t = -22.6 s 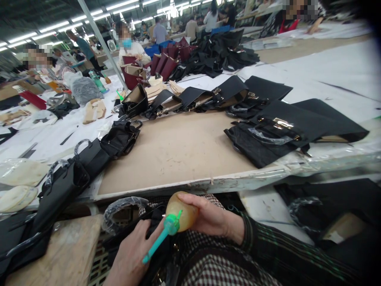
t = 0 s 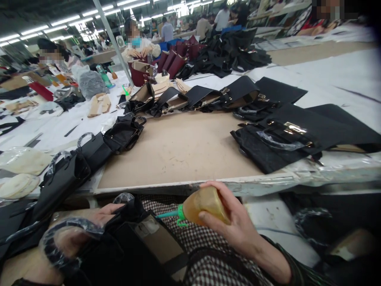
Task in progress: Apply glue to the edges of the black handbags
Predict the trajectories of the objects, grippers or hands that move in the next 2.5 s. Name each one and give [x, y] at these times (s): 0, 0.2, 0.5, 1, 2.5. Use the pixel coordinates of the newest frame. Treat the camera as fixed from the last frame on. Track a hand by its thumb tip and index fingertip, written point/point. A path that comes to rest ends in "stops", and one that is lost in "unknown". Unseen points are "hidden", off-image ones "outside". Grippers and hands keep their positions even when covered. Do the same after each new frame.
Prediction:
black handbag with gold clasp: hidden [133, 253] [134, 254] [133, 259] [134, 263]
amber glue bottle with green nozzle: [204, 207] [200, 207] [188, 204] [188, 203] [192, 212]
right hand: [199, 212]/[202, 189] [197, 209]/[198, 191] [182, 214]/[185, 190] [182, 215]/[183, 191] [186, 225]/[187, 201]

